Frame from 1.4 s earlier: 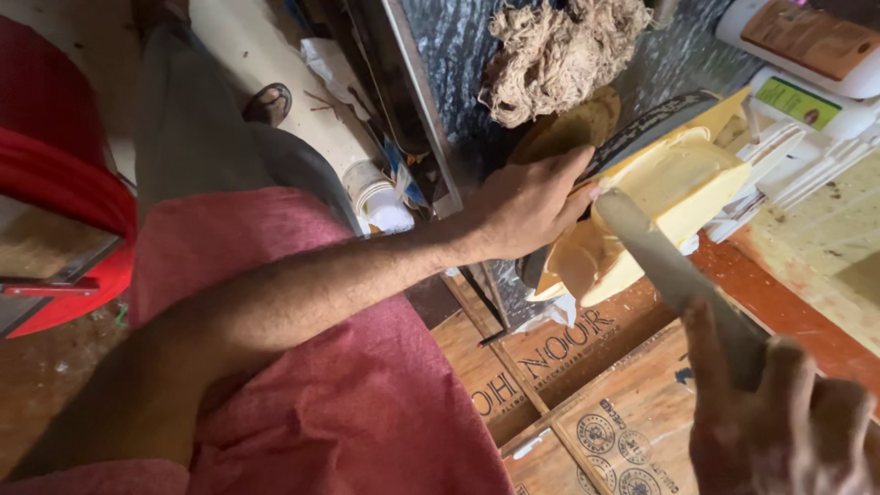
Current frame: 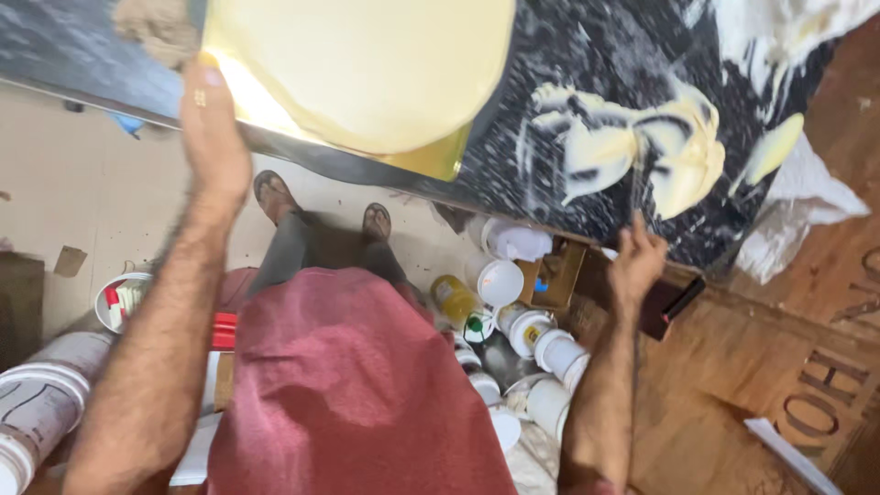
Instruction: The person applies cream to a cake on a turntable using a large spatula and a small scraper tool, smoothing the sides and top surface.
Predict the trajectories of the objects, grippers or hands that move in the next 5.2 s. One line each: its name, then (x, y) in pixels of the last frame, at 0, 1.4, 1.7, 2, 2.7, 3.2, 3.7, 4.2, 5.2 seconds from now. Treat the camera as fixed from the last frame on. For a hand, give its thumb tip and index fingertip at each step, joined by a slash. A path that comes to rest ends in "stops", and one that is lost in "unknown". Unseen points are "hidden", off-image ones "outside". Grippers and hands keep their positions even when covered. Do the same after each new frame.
long metal spatula with blue handle: (639, 193) (454, 25) outside (415, 156) (617, 193) (570, 219) (477, 213) (473, 216) (464, 200)
round cream-coated cake on gold board: (360, 55) (424, 30) (415, 43) (419, 47) (420, 37) outside (369, 16) (391, 21) (390, 34)
black round cake turntable: (371, 117) (423, 35) (422, 43) (400, 42) (384, 89) (374, 22) (365, 59) (376, 52) (386, 60)
left hand: (209, 70)/(230, 52) (407, 142)/(393, 104) (405, 145)/(393, 106) (361, 65)/(374, 55) (281, 96)/(285, 76) (291, 121)/(299, 121) (193, 23)/(229, 24) (316, 168)/(291, 102) (290, 165)/(273, 107)
right hand: (626, 233)/(639, 213) (509, 22)/outside (508, 23)/outside (460, 183)/(422, 143) (580, 276)/(613, 234) (546, 274)/(570, 239) (476, 240)/(495, 197) (470, 248)/(492, 204) (423, 271)/(489, 210)

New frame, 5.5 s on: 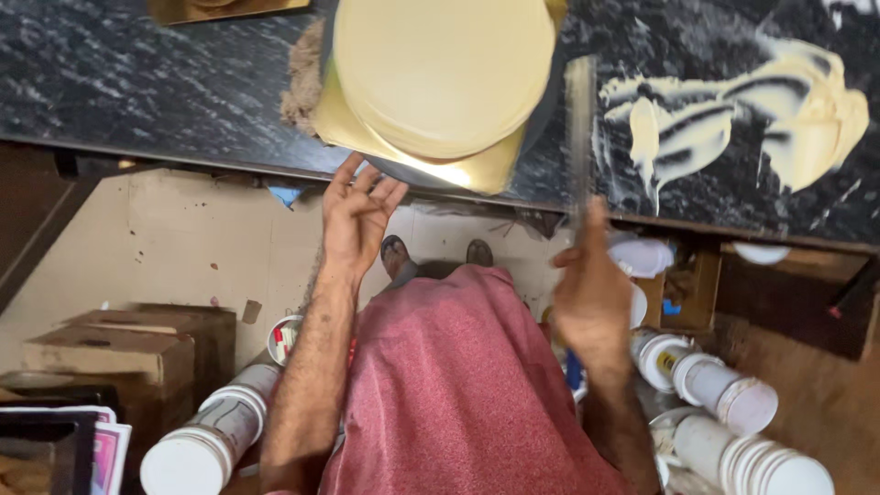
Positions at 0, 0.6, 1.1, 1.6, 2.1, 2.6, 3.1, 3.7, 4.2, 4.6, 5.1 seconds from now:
long metal spatula with blue handle: (580, 186) (605, 203) (585, 171) (661, 94) (671, 131) (657, 140) (655, 142) (833, 228) (739, 197) (730, 205) (803, 190)
round cream-coated cake on gold board: (440, 69) (443, 62) (382, 181) (102, 194) outside stops
round layered cake with cream top on gold board: (223, 7) (223, 7) (223, 7) (223, 7) (223, 7) outside outside outside (608, 24) (514, 6) (506, 17)
black round cake turntable: (440, 94) (498, 108) (498, 108) (498, 108) (498, 108) (498, 108) (498, 108) (498, 108) (498, 108) (498, 108) (460, 64)
left hand: (377, 204)/(367, 151) (354, 164)/(368, 169) (312, 264)/(324, 239) (125, 302)/(124, 276) (85, 216)/(89, 221) (184, 44)/(252, 56) (181, 17)/(205, 6) (274, 140)/(284, 120) (374, 155)/(358, 133) (362, 145)/(371, 172) (352, 150)/(363, 169)
right hand: (573, 268)/(598, 201) (590, 271)/(609, 230) (574, 185)/(579, 164) (598, 185)/(618, 172) (579, 196)/(602, 191) (579, 180)/(596, 175) (596, 193)/(608, 192) (767, 264)/(815, 247) (731, 240)/(753, 216) (699, 266)/(709, 228) (760, 245)/(782, 214)

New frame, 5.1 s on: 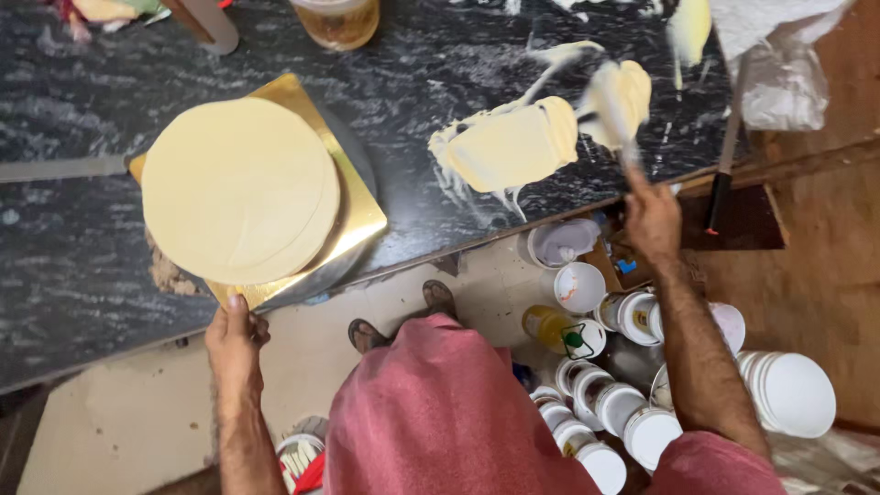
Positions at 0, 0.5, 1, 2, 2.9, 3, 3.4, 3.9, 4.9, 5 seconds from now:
long metal spatula with blue handle: (626, 144) (517, 185) (530, 199) (514, 215) (543, 198) (521, 170) (255, 225) (283, 255) (604, 197) (618, 186)
round layered cake with cream top on gold board: (247, 190) (257, 181) (270, 177) (245, 185) (299, 179) (303, 169) (352, 157) (378, 181) (347, 187) (344, 183)
black round cake turntable: (275, 199) (280, 198) (286, 195) (283, 206) (316, 213) (317, 207) (327, 181) (343, 196) (334, 221) (342, 218)
left hand: (236, 295)/(255, 305) (237, 286)/(260, 292) (250, 280)/(256, 266) (228, 283)/(234, 262) (260, 299)/(289, 270) (281, 295)/(297, 266) (355, 274)/(328, 253) (352, 281)/(343, 257) (295, 265)/(290, 253) (290, 261)/(292, 253)
right hand: (621, 200)/(620, 170) (525, 225)/(537, 192) (530, 230)/(527, 199) (545, 275)/(526, 234) (572, 246)/(554, 215) (559, 223)/(533, 178) (261, 239)/(237, 231) (270, 260)/(263, 249) (632, 239)/(616, 196) (641, 234)/(634, 196)

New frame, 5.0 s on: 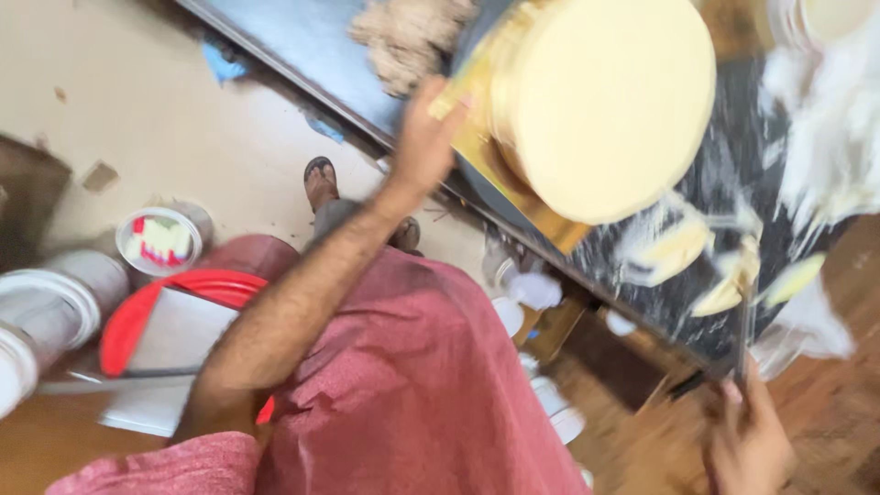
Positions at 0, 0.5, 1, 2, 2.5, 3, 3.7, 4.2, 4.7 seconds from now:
long metal spatula with blue handle: (744, 337) (635, 276) (646, 274) (667, 178) (538, 156) (542, 173) (670, 324) (618, 276) (626, 278)
round layered cake with cream top on gold board: (598, 107) (449, 46) (454, 61) (555, 147) (520, 113) (529, 124) (563, 116) (510, 58) (495, 51)
black round cake turntable: (543, 124) (480, 96) (480, 96) (545, 119) (532, 97) (540, 106) (519, 138) (499, 94) (492, 84)
left hand: (463, 99)/(460, 91) (346, 8)/(360, 22) (341, 36)/(359, 45) (464, 110)/(470, 117) (466, 102)/(468, 105) (470, 98)/(479, 97) (423, 82)/(434, 89) (406, 90)/(415, 79) (396, 89)/(401, 76)
right hand: (726, 381)/(743, 352) (628, 311)/(638, 294) (630, 311)/(642, 290) (747, 267)/(734, 195) (606, 182)/(581, 140) (610, 229)/(571, 173) (657, 369)/(668, 351) (615, 304)/(619, 289) (613, 313)/(629, 291)

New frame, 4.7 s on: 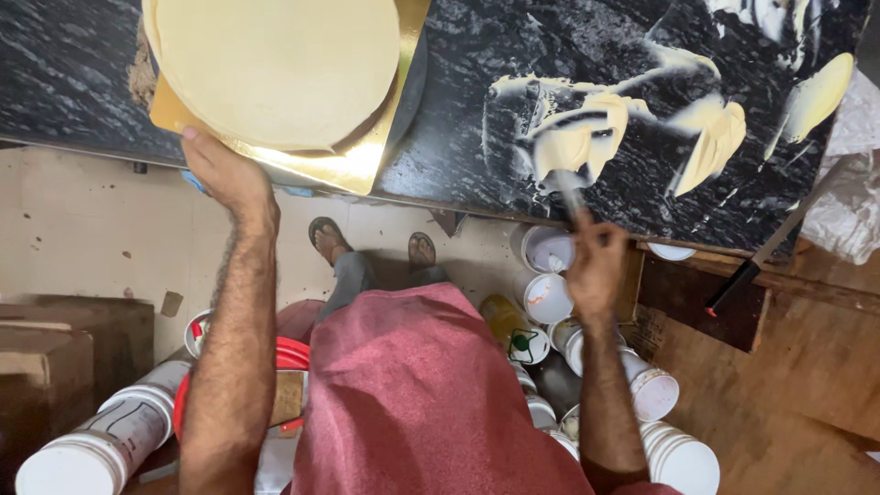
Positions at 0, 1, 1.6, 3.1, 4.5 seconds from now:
long metal spatula with blue handle: (572, 199) (365, 170) (256, 166) (632, 241) (654, 216)
round layered cake with cream top on gold board: (275, 58) (355, 112) (302, 136) (342, 73) (346, 61)
black round cake turntable: (296, 85) (368, 106) (363, 109) (357, 106) (354, 78)
left hand: (187, 136)/(210, 122) (329, 204)/(334, 198) (301, 197)/(309, 179) (228, 151)/(250, 136) (209, 110)/(246, 113)
right hand: (578, 243)/(581, 212) (376, 188)/(339, 67) (237, 160)/(209, 112) (638, 317)/(650, 285) (622, 278)/(635, 238)

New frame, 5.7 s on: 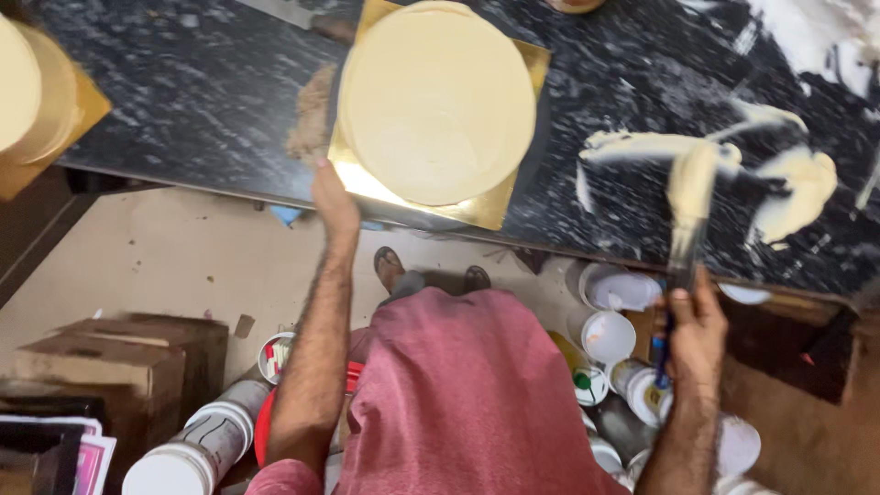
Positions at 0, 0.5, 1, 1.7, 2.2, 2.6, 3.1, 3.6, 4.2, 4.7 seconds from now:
long metal spatula with blue handle: (682, 261) (619, 248) (731, 238) (727, 292) (471, 133) (443, 142) (447, 135) (526, 266) (634, 230) (585, 216)
round layered cake with cream top on gold board: (436, 107) (420, 102) (401, 100) (481, 130) (429, 152) (448, 159) (445, 162) (447, 156) (496, 137) (472, 139)
black round cake turntable: (437, 127) (437, 127) (437, 127) (466, 161) (474, 141) (504, 147) (504, 153) (483, 160) (497, 174) (476, 158)
left hand: (321, 166)/(342, 168) (326, 161)/(348, 152) (315, 157)/(336, 135) (345, 157)/(348, 154) (377, 159)/(399, 148) (414, 165)/(434, 156) (414, 163)/(434, 158) (390, 116)/(393, 113) (434, 231)/(381, 184) (437, 242)/(379, 189)
right hand: (669, 293)/(685, 264) (616, 285)/(625, 260) (728, 297)/(733, 269) (738, 346)/(735, 304) (511, 144)/(485, 122) (468, 152)/(441, 140) (458, 160)/(458, 147) (570, 315)/(547, 275) (588, 246)/(616, 238) (536, 235)/(581, 219)

